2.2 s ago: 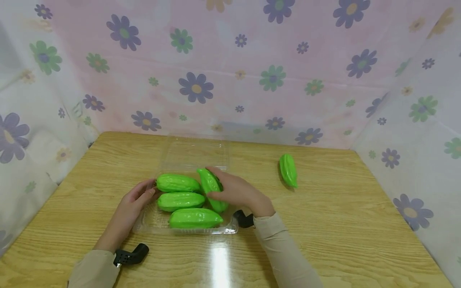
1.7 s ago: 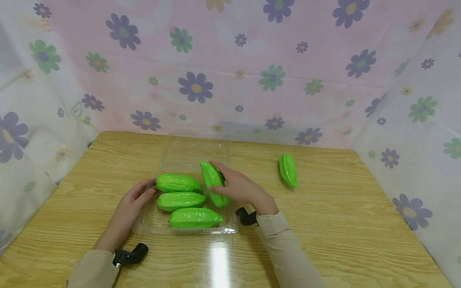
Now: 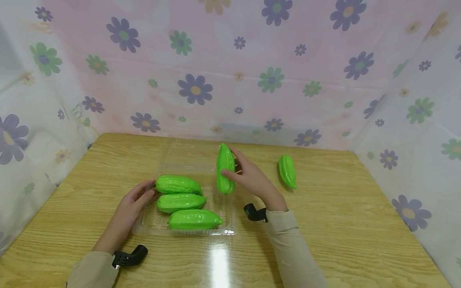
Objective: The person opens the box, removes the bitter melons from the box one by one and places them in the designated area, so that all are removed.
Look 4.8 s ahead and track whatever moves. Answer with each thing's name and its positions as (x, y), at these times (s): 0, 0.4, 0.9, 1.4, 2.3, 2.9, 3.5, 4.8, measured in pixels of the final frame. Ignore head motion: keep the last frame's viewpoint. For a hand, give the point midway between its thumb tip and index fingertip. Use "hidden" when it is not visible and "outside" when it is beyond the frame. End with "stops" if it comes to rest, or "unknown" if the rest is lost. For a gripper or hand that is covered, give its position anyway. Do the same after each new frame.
green bitter melon: (225, 169) (229, 167) (236, 164) (242, 164) (248, 166) (259, 161) (267, 158) (279, 162)
right hand: (229, 158) (232, 157) (239, 154) (246, 154) (251, 155) (265, 150) (274, 148) (287, 152)

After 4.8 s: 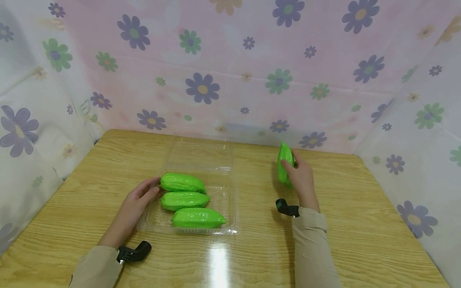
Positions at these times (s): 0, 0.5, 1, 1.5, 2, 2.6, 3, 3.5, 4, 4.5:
green bitter melon: (285, 163) (283, 164) (281, 165) (276, 167) (274, 169) (273, 170) (274, 171) (274, 171) (277, 174) (277, 174)
right hand: (292, 154) (290, 157) (287, 160) (281, 162) (278, 164) (278, 164) (281, 164) (282, 163) (284, 157) (268, 158)

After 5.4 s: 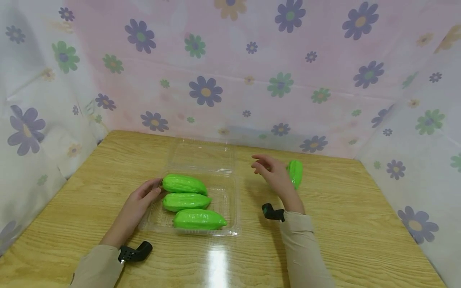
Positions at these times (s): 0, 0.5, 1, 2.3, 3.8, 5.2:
right hand: (257, 161) (247, 163) (241, 165) (223, 177) (209, 188) (205, 201)

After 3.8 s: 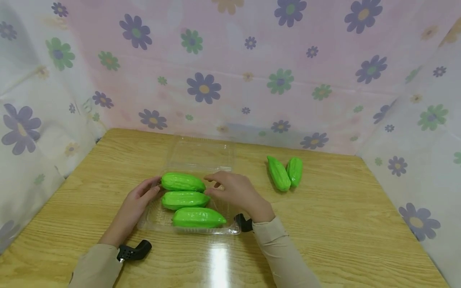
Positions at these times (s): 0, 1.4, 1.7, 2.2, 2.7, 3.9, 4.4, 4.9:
green bitter melon: (185, 200) (188, 199) (186, 200) (187, 199) (185, 199) (186, 198) (189, 198) (195, 193)
right hand: (208, 187) (204, 200) (205, 200) (206, 200) (210, 196) (212, 196) (215, 196) (223, 190)

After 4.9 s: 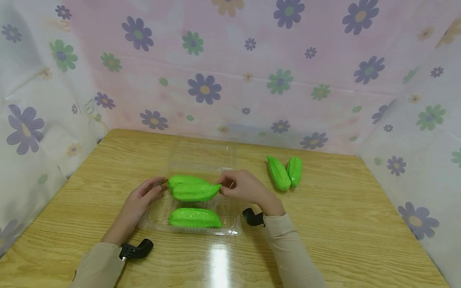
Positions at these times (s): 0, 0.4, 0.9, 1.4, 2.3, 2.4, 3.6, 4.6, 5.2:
green bitter melon: (196, 192) (202, 186) (207, 181) (214, 175) (217, 173) (218, 172) (227, 167) (236, 165) (243, 163)
right hand: (223, 189) (229, 184) (234, 181) (241, 176) (244, 174) (244, 174) (251, 171) (260, 169) (267, 167)

